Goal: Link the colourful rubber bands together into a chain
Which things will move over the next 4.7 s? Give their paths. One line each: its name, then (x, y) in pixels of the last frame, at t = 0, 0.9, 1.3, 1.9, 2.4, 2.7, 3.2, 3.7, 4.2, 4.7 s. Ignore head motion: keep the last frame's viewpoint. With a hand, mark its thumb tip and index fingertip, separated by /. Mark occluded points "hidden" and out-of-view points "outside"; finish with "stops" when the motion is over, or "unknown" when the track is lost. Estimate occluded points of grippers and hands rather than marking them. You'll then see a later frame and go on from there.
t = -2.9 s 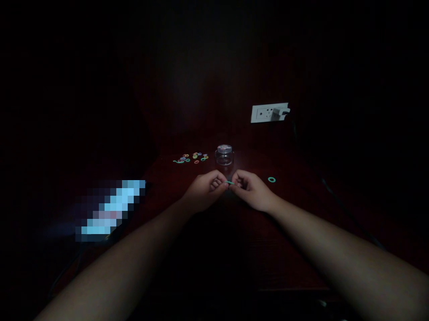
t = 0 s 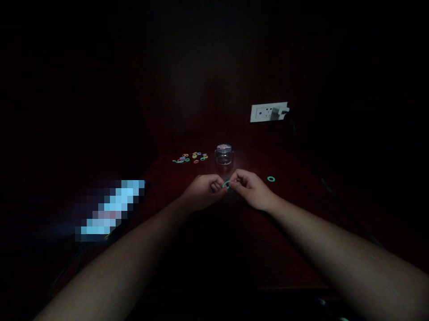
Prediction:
left hand: (227, 192)/(226, 191) (227, 197)/(225, 196) (227, 197)/(225, 196) (226, 184)/(224, 184) (224, 181)/(224, 184) (226, 182)/(224, 186) (227, 186)/(225, 186) (225, 184)/(224, 185) stops

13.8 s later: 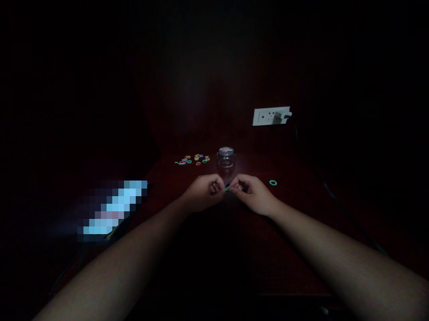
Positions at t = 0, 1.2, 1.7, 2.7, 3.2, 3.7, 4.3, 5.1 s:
left hand: (226, 194)/(224, 192) (225, 191)/(225, 189) (226, 188)/(226, 187) (228, 192)/(226, 191) (228, 186)/(225, 189) (227, 184)/(229, 186) stops

